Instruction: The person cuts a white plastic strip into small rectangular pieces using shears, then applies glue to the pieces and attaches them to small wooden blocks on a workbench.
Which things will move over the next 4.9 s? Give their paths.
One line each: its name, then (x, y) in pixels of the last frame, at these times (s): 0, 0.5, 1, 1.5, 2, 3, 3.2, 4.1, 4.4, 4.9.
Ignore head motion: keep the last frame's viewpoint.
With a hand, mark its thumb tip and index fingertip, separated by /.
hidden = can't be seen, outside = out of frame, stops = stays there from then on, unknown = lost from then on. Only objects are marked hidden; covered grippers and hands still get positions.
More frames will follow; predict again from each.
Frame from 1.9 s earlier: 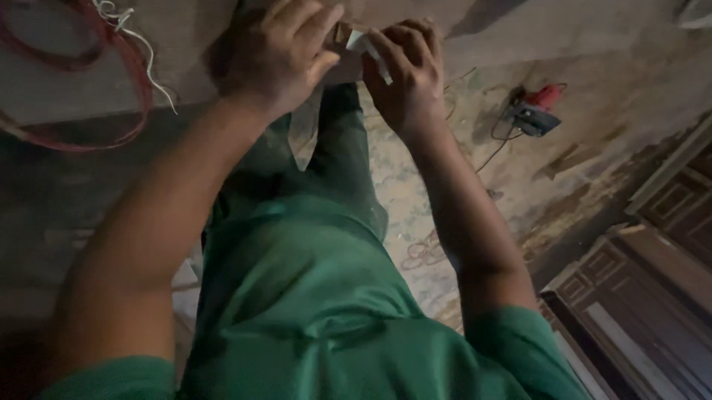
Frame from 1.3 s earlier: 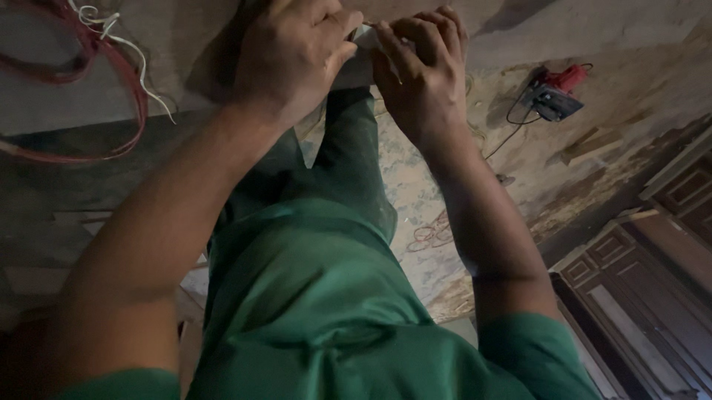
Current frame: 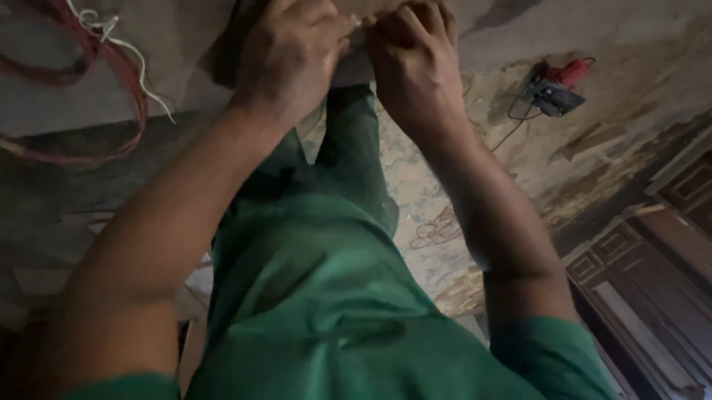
small wooden block: hidden hidden hidden hidden (363, 20) hidden hidden (521, 311) (430, 135) hidden
white plastic rectangle: (357, 33) (363, 35) (363, 35) (365, 25) (365, 28) (367, 37) (377, 47) (566, 397) (451, 160) (422, 70)
left hand: (336, 41)/(346, 27) (344, 15)/(336, 14) (352, 18)/(336, 11) (350, 5)/outside (355, 10)/(337, 2) (352, 32)/outside (366, 41)/(372, 32) (525, 360)/(550, 392) (430, 152)/(431, 129) (356, 29)/outside
right hand: (380, 46)/(370, 31) (370, 40)/(369, 22) (370, 23)/(389, 42) (371, 19)/(392, 21) (389, 7)/(401, 13) (425, 168)/(414, 178) (374, 204)/(378, 206) (527, 343)/(560, 343) (506, 192)/(527, 143) outside

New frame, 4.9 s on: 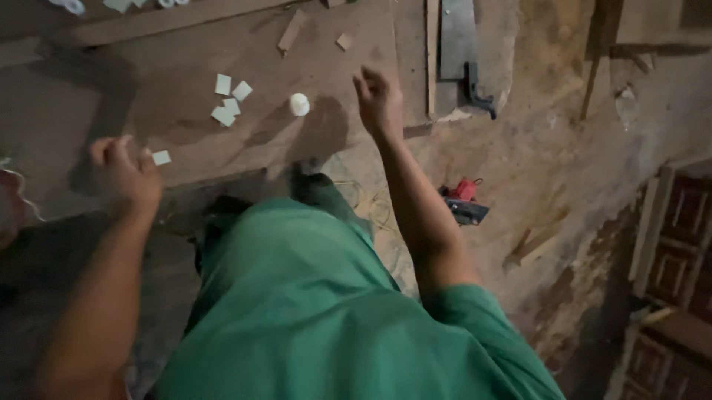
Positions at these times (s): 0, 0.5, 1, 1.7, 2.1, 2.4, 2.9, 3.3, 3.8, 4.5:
white glue bottle with long nozzle: (298, 104) (298, 104) (298, 104) (298, 104) (298, 104) (298, 104) (312, 104) (258, 148) (248, 191) (227, 189)
white plastic rectangle: (222, 116) (222, 116) (222, 116) (222, 116) (221, 115) (190, 149) (112, 163) (104, 163) (96, 167) (96, 167)
left hand: (150, 152)/(131, 140) (224, 191)/(214, 181) (173, 155)/(154, 140) (168, 159)/(163, 155) (148, 163)/(149, 151) (170, 166)/(158, 146) (110, 164)/(107, 156) (109, 176)/(100, 164) (166, 161)/(151, 142) (163, 163)/(145, 144)
right hand: (357, 79)/(367, 69) outside (331, 93)/(340, 92) (263, 147)/(278, 144) (232, 122)/(235, 113) (212, 156)/(207, 147) (306, 108)/(329, 88) (252, 158)/(262, 132) (250, 197)/(250, 181) (235, 193)/(228, 181)

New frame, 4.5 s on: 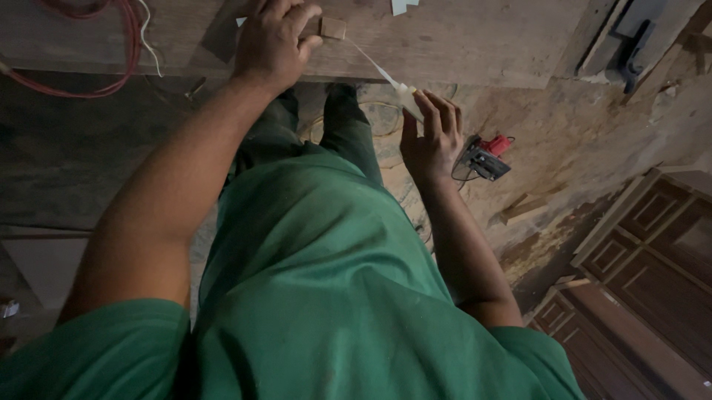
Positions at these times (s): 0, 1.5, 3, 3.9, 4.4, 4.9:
white plastic rectangle: (241, 21) (275, 29) (282, 37) (287, 37) (304, 36) (311, 38)
left hand: (318, 42)/(313, 10) (266, 27)/(267, 18) (267, 38)/(274, 37) (273, 39)/(278, 41) (290, 37)/(294, 40) (296, 42)/(300, 45)
right hand: (409, 108)/(418, 94) (412, 107)/(417, 91) (414, 102)/(416, 84) (424, 106)/(427, 90) (406, 116)/(414, 102) (410, 113)/(416, 98)

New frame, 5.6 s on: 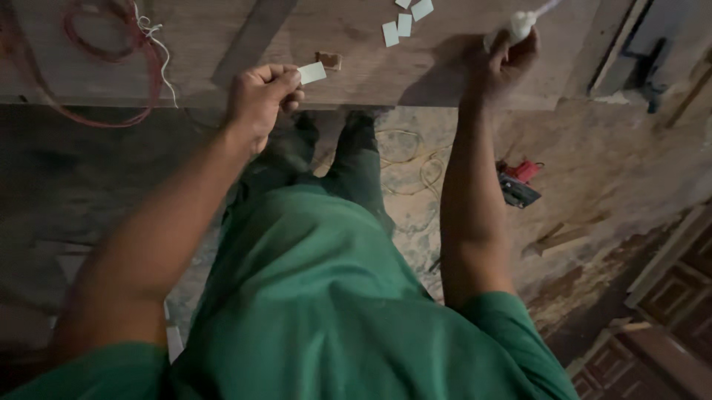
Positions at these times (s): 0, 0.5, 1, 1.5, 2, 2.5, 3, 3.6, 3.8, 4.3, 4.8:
white glue bottle with long nozzle: (514, 30) (496, 43) stops
white plastic rectangle: (311, 72) (320, 72) (332, 92) (328, 96) (338, 48) (327, 57) (329, 58) (331, 56) (330, 55) (331, 53) (328, 63)
left hand: (295, 71)/(301, 73) (303, 69)/(307, 72) (316, 85)/(321, 86) (314, 83)/(317, 76) (295, 61)/(295, 32) (314, 69)/(315, 47) (316, 64)/(316, 50) (314, 57)/(317, 46) (312, 53)/(317, 43) (317, 56)/(317, 50) (315, 44)/(301, 12)
right hand: (503, 35)/(523, 23) (492, 50)/(509, 48) (377, 83)/(361, 100) (346, 95)/(340, 110) (354, 56)/(351, 38) (340, 63)/(336, 48) (340, 65)/(336, 48) (339, 67)/(339, 50) (340, 64)/(337, 47) (336, 58)/(349, 52) (350, 44)/(339, 48)

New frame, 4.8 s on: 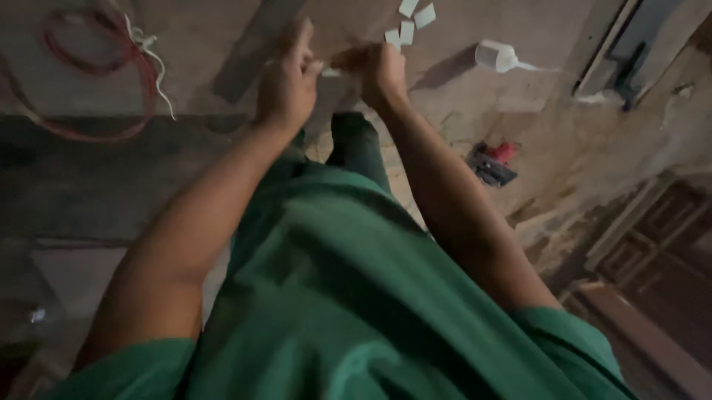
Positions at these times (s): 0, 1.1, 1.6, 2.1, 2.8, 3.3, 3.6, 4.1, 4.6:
small wooden block: hidden (329, 71) (330, 71) (330, 62) hidden hidden hidden (393, 167) (406, 231)
white plastic rectangle: hidden hidden hidden hidden hidden hidden hidden (393, 173) (407, 241)
white plastic rectangle: (330, 71) (329, 70) (330, 69) (329, 60) (325, 64) (319, 49) (321, 49) (382, 142) (391, 201)
left hand: (321, 55)/(308, 24) (305, 54)/(300, 10) (312, 44)/(301, 28) (311, 45)/(299, 24) (317, 52)/(292, 9) (314, 53)/(321, 28) (322, 51)/(326, 34) (391, 184)/(401, 157) (400, 233)/(406, 218)
right hand: (351, 49)/(339, 52) (346, 63)/(345, 58) (342, 64)/(349, 59) (337, 65)/(344, 57) (341, 56)/(344, 54) (385, 121)/(391, 117) (406, 160)/(401, 156) (416, 221)/(440, 199) (420, 251)/(443, 254)

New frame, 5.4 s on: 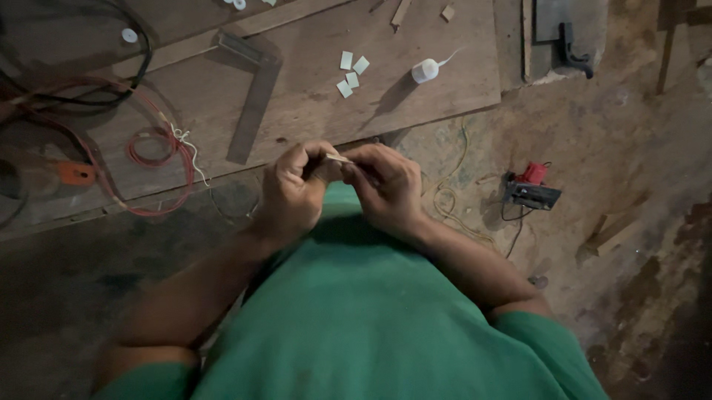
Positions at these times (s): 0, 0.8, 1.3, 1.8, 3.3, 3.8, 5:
white glue bottle with long nozzle: (425, 71) (425, 71) (425, 71) (425, 71) (439, 67) (425, 116) (428, 157)
white plastic rectangle: (338, 158) (222, 108) (222, 108) (222, 108) (222, 108) (222, 108) hidden
left hand: (333, 160)/(336, 156) (203, 105)/(198, 111) (357, 91)/(351, 81) (371, 77)/(363, 71) (334, 94)/(334, 89) (342, 103)/(348, 89) (341, 128)/(334, 114)
right hand: (346, 167)/(344, 161) (416, 215)/(417, 211) (469, 109)/(474, 103) outside (417, 78)/(461, 62) (421, 128)/(431, 114) (426, 166)/(436, 150)

